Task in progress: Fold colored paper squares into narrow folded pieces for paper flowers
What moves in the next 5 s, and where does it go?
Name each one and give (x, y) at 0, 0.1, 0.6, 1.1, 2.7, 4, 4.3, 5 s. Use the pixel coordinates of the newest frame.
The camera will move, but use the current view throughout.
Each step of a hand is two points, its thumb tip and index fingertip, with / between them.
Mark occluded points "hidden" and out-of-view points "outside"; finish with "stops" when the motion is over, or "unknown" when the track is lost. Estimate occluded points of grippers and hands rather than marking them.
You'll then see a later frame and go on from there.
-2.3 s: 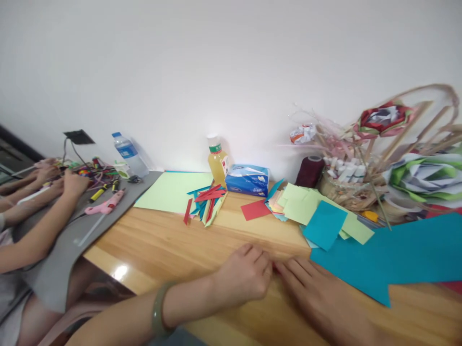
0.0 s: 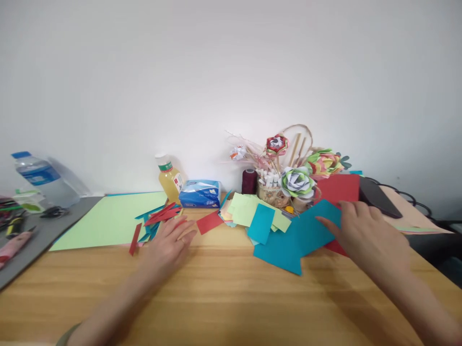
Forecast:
long teal paper rectangle: (312, 229) (312, 229) (318, 229) (310, 230) (278, 276) stops
large red paper sheet: (341, 195) (341, 195) (341, 195) (335, 193) (391, 170) (372, 198) stops
crumpled white tissue: hidden hidden hidden hidden (325, 233) hidden (357, 245) (354, 236)
yellow-handled scissors: (367, 256) (367, 256) (367, 256) (367, 256) (367, 256) (367, 256) (357, 248) (349, 243)
red-handled scissors: (367, 239) (367, 239) (367, 239) (367, 239) (367, 239) (367, 239) (368, 232) (360, 229)
left hand: (188, 238)/(197, 233) (193, 239)/(202, 234) (200, 246)/(209, 242) (200, 247)/(209, 244) (203, 258)/(212, 252) (207, 258)/(217, 252) stops
right hand: (319, 216)/(330, 207) (331, 219)/(343, 206) (335, 219)/(346, 208) (324, 218)/(328, 197) (390, 210)/(389, 200) unknown

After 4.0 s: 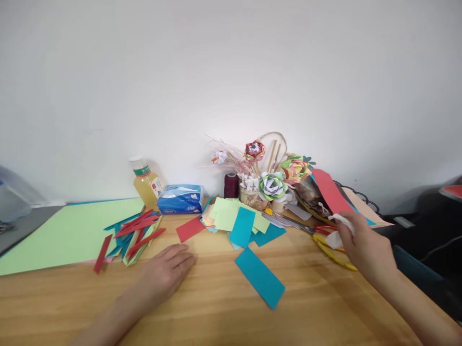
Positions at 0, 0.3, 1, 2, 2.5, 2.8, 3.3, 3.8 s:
small teal paper piece: (243, 227) (243, 227) (243, 227) (243, 227) (240, 231) (243, 240) (214, 264) (225, 268)
long teal paper rectangle: (260, 278) (260, 278) (260, 278) (260, 278) (260, 278) (260, 278) (256, 255) (277, 244)
crumpled white tissue: hidden (325, 241) (322, 232) (285, 210) stops
yellow-handled scissors: (326, 247) (323, 244) (318, 240) (314, 236) stops
left hand: (186, 266)/(198, 259) (185, 267)/(197, 260) (185, 270)/(196, 262) (186, 269)/(197, 262) (189, 268)/(198, 261) (201, 264)/(210, 248) (196, 256)/(203, 254) (202, 272)/(212, 262)

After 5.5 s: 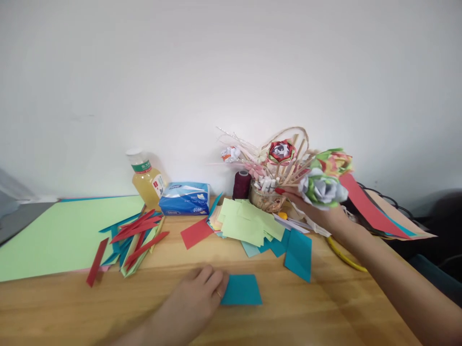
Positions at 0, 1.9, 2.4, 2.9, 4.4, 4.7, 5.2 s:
small teal paper piece: (240, 290) (240, 290) (238, 291) (239, 290) (230, 280) (235, 281) (234, 284)
left hand: (216, 294)/(226, 276) (212, 294)/(225, 277) (211, 292)/(226, 276) (210, 293)/(226, 275) (206, 287)/(210, 290) (210, 279)/(212, 280) (206, 285)/(208, 282)
right hand: (284, 192)/(283, 186) (302, 201)/(302, 193) (307, 216)/(305, 216) (309, 207)/(311, 214) (246, 277)/(243, 280) (249, 273)/(244, 264) (249, 273)/(249, 280)

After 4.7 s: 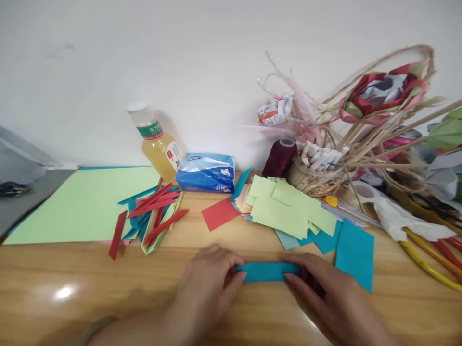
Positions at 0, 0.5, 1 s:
left hand: (238, 271)/(241, 272) (233, 275)/(237, 274) (238, 272)/(240, 282)
right hand: (289, 273)/(282, 260) (290, 274)/(289, 281) (288, 275)/(295, 284)

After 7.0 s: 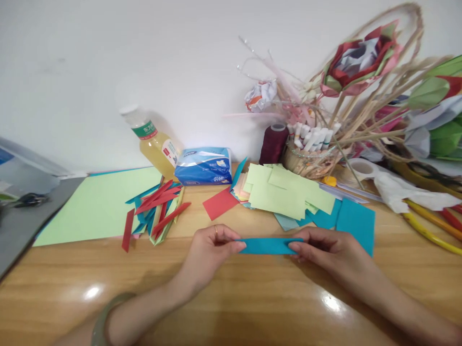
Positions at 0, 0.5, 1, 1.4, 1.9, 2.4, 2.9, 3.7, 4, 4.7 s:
small teal paper piece: (269, 246) (270, 242) (270, 253) (266, 253) (265, 253) (261, 253) (259, 252) (261, 251) (253, 251) (253, 248)
left hand: (247, 244)/(238, 243) (242, 242)/(238, 245) (248, 251)/(251, 245) (246, 263)/(251, 260) (250, 260)/(255, 251) (249, 264)/(254, 243) (241, 245)/(255, 242) (254, 244)/(237, 246) (254, 243)/(236, 246) (240, 252)/(245, 239)
right hand: (287, 242)/(290, 255) (294, 234)/(299, 250) (290, 245)/(290, 256) (297, 252)/(282, 255) (289, 259)/(268, 249) (284, 262)/(268, 248) (281, 256)/(267, 247) (283, 254)/(266, 244) (274, 284)/(258, 253) (277, 284)/(257, 250)

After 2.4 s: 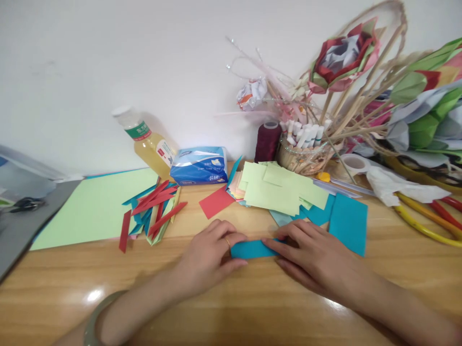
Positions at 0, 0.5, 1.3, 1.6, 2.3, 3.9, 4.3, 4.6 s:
small teal paper piece: (256, 249) (254, 248) (257, 247) (249, 248) (248, 245) (311, 308) (313, 302) (307, 300)
left hand: (245, 260)/(250, 240) (237, 241)/(250, 239) (250, 240)/(233, 243) (249, 239)/(232, 243) (236, 249)/(241, 236) (262, 234)/(242, 214) (343, 338)/(308, 311) (258, 237)/(256, 239)
right hand: (279, 257)/(264, 244) (276, 251)/(262, 243) (278, 249)/(261, 241) (269, 279)/(253, 249) (272, 279)/(253, 246) (308, 342)/(320, 335) (304, 330)/(296, 312) (306, 342)/(306, 329)

